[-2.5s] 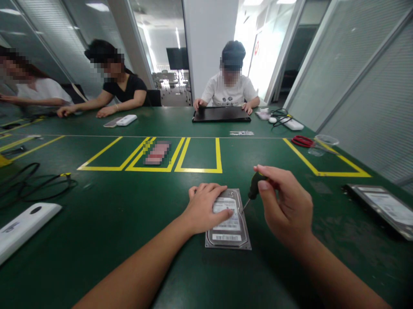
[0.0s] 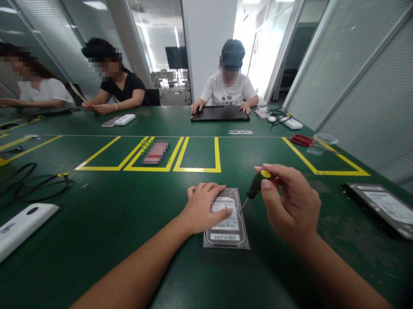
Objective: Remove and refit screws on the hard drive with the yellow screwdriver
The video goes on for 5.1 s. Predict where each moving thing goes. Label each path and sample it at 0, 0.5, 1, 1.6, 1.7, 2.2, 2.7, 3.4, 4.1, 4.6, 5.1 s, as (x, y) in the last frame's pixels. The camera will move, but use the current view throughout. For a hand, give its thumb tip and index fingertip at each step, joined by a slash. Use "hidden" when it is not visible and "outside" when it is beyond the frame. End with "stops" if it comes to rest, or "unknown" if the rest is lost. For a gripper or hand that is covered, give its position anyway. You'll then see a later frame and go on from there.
right hand: (263, 183)/(261, 167) (263, 183)/(264, 169) (261, 184)/(259, 170) (251, 185)/(257, 174) (255, 184)/(258, 172) (255, 182)/(260, 173) (257, 183)/(260, 170) (255, 185)/(259, 172) (258, 183)/(258, 169) (253, 182)/(262, 172) (254, 181)/(260, 171)

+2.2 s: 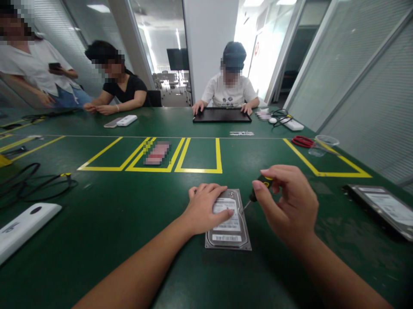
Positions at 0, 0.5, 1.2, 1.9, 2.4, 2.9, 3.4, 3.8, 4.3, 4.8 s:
right hand: (257, 183)/(262, 174) (259, 184)/(262, 171) (257, 186)/(261, 174) (260, 184)/(260, 170) (255, 183)/(264, 174) (256, 182)/(261, 173) (264, 184)/(258, 170) (265, 184)/(259, 171) (268, 185)/(258, 173) (263, 185)/(257, 173)

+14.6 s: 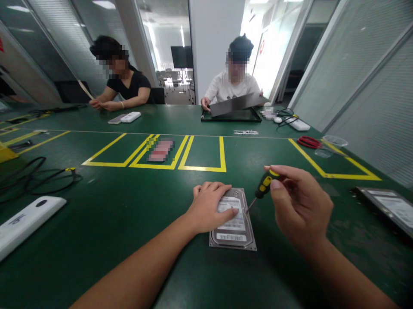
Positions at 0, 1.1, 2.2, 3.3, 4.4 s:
right hand: (272, 184)/(271, 169) (274, 184)/(269, 168) (267, 183)/(266, 169) (268, 181)/(267, 164) (260, 189)/(275, 162)

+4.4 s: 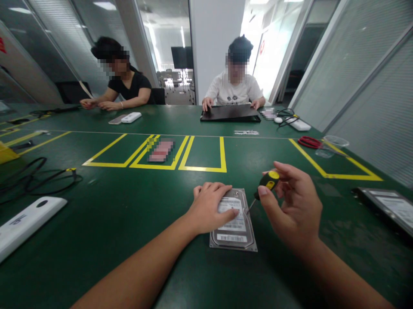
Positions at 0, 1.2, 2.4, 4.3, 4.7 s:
yellow and black screwdriver: (261, 190) (270, 177) (270, 184) (274, 199) (274, 199)
left hand: (239, 212)/(234, 187) (239, 215)/(235, 191) (240, 253)/(245, 203) unknown
right hand: (261, 189)/(275, 163) (259, 180)/(261, 170) (265, 197)/(265, 190) (329, 181)/(325, 175) (328, 182)/(326, 186)

